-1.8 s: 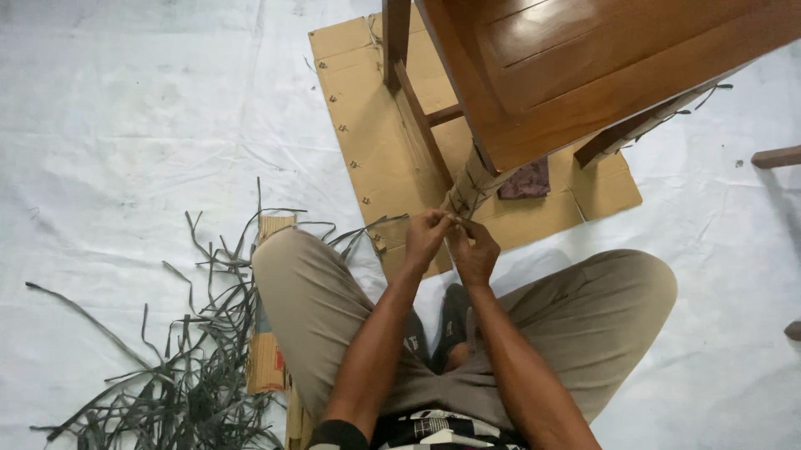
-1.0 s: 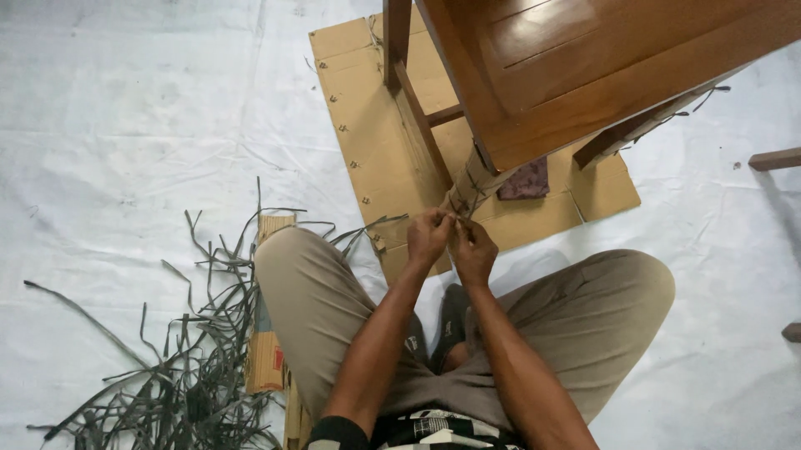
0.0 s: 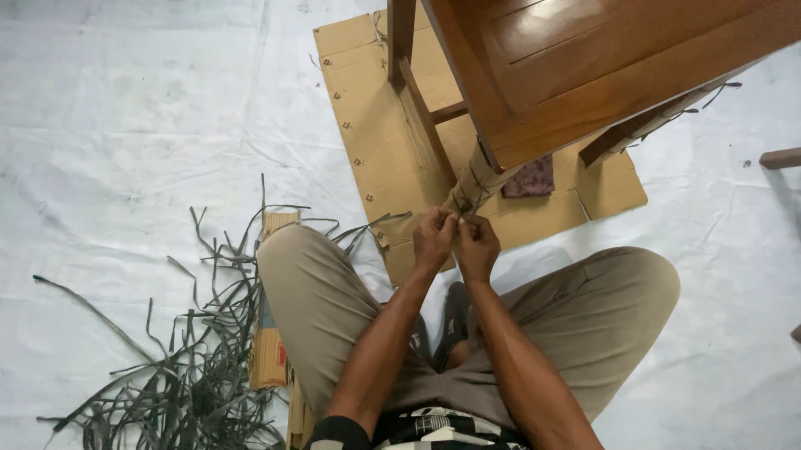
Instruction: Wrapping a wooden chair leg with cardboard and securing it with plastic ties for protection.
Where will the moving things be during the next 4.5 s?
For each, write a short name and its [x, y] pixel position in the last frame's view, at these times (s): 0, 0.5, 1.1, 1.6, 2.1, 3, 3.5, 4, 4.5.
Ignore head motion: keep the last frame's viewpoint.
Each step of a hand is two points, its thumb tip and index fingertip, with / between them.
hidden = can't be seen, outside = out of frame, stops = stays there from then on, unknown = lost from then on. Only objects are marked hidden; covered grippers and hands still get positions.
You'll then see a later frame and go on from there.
left hand: [453, 219]/[455, 216] [454, 217]/[453, 218] [451, 212]/[453, 217] [451, 221]/[458, 213] [452, 219]/[455, 213] [454, 215]/[452, 214] [461, 223]/[461, 223] [457, 220]/[460, 223] [448, 235]/[446, 227]
right hand: [460, 221]/[464, 220] [459, 222]/[458, 217] [461, 220]/[460, 216] [462, 219]/[463, 217] [461, 219]/[465, 220] [465, 227]/[469, 234] [464, 233]/[467, 235] [463, 235]/[462, 238] [450, 246]/[451, 254]

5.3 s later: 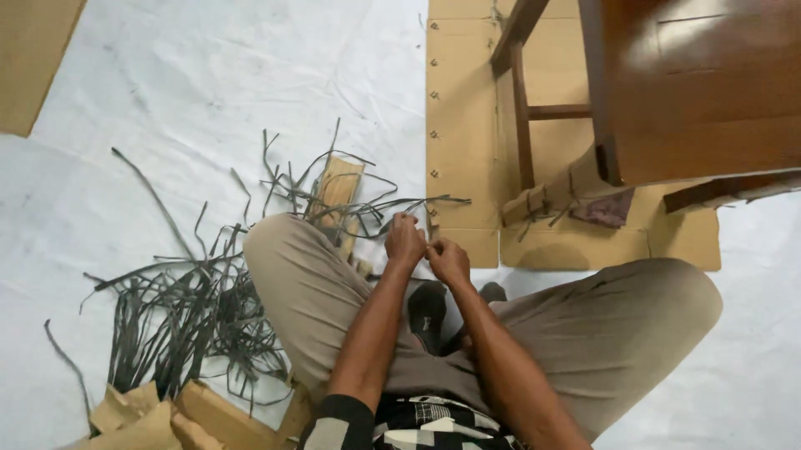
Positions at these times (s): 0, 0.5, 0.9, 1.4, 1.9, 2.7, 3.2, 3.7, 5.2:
dark plastic tie: [423, 225] [402, 217] [455, 224] [471, 228] [458, 248] [484, 238] [485, 229] [487, 222] [571, 210]
left hand: [421, 232]/[417, 223] [390, 218]/[383, 209] [456, 230]/[459, 223] [464, 240]/[459, 234] [462, 236]/[462, 224] [489, 241]/[487, 235] [484, 218]/[475, 211] [485, 227]/[483, 215] [503, 210]/[503, 195]
right hand: [429, 250]/[430, 250] [419, 251]/[421, 250] [468, 217]/[457, 221] [481, 229]/[479, 227] [463, 254]/[463, 245] [484, 239]/[474, 248] [489, 237]/[485, 241] [488, 236]/[489, 226] [619, 206]/[626, 211]

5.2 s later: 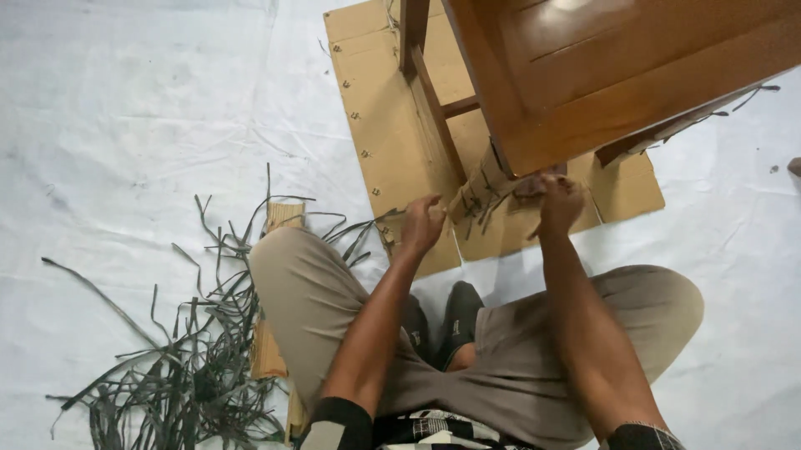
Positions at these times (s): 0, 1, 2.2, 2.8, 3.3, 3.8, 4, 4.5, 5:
dark plastic tie: [504, 194] [471, 215] [464, 259] [465, 258] [453, 249] [453, 236] [462, 240] [472, 238] [469, 238]
left hand: [443, 212]/[439, 197] [446, 212]/[445, 213] [463, 258]/[458, 251] [460, 253]/[458, 248] [432, 239]/[440, 234] [439, 218]/[441, 210] [448, 204]/[452, 200] [445, 202]/[451, 213] [454, 192]/[456, 187]
right hand: [546, 177]/[554, 180] [498, 209]/[500, 209] [467, 277]/[465, 270] [469, 264]/[470, 260] [462, 264]/[465, 262] [456, 258]/[462, 258] [474, 254]/[471, 256] [486, 239]/[491, 239] [492, 233]/[494, 224]

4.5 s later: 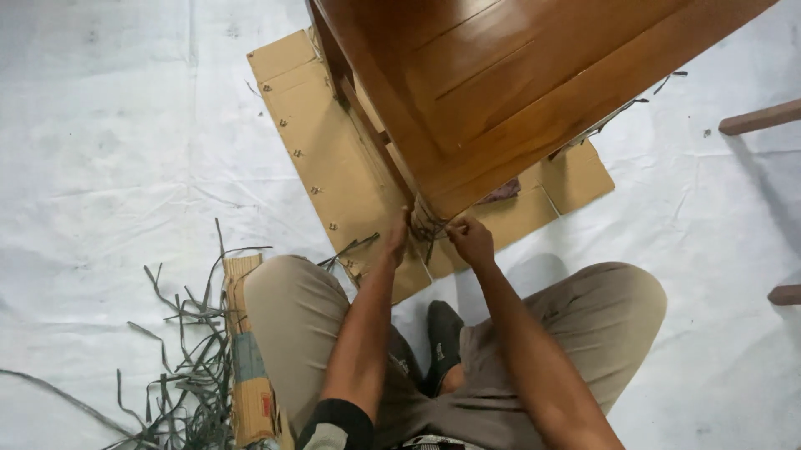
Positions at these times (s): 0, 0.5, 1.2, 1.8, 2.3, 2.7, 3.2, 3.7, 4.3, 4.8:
dark plastic tie: [434, 233] [430, 233] [425, 231] [426, 237] [431, 237] [432, 239] [421, 255] stops
left hand: [402, 203]/[412, 212] [406, 191]/[409, 186] [419, 232]/[412, 234] [412, 234]/[413, 237] [405, 228]/[404, 235] [408, 239]/[405, 241] [412, 259]/[408, 258] [420, 263]/[416, 259] [425, 262]/[421, 254] [424, 254]/[418, 250]
right hand: [447, 231]/[452, 230] [450, 224]/[451, 215] [440, 223]/[443, 230] [444, 227]/[447, 237] [462, 230]/[466, 241] [457, 249]/[461, 259] [439, 262]/[438, 266] [425, 276]/[421, 272] [431, 273]/[433, 271] [411, 257]/[420, 255]

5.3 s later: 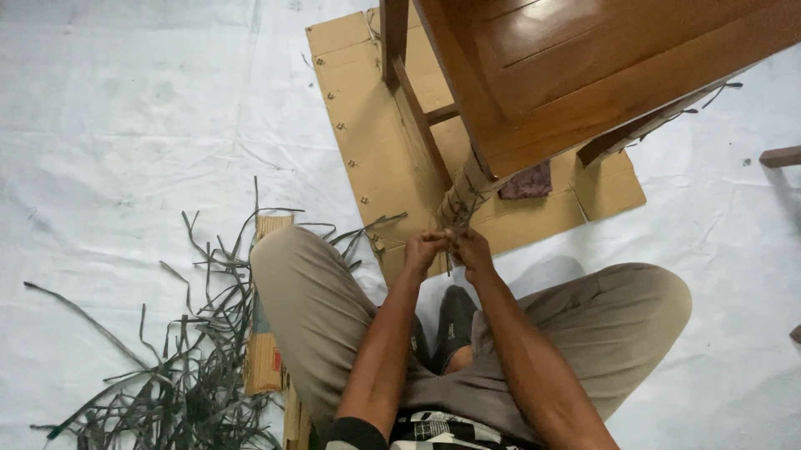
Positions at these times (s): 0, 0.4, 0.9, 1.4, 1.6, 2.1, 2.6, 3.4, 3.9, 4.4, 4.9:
left hand: [452, 242]/[446, 235] [449, 242]/[445, 237] [446, 251]/[449, 246] [439, 243]/[437, 238] [437, 238]/[435, 240] [445, 230]/[445, 230] [447, 233]/[447, 231] [443, 242]/[443, 236] [439, 230]/[435, 231] [442, 239]/[440, 237] [454, 243]/[451, 242]
right hand: [445, 233]/[452, 234] [457, 234]/[459, 237] [459, 240]/[458, 238] [452, 243]/[448, 237] [453, 242]/[451, 238] [452, 236]/[457, 237] [451, 235]/[456, 235] [454, 240]/[461, 244] [467, 237]/[474, 243] [464, 244]/[466, 251] [451, 255]/[454, 255]

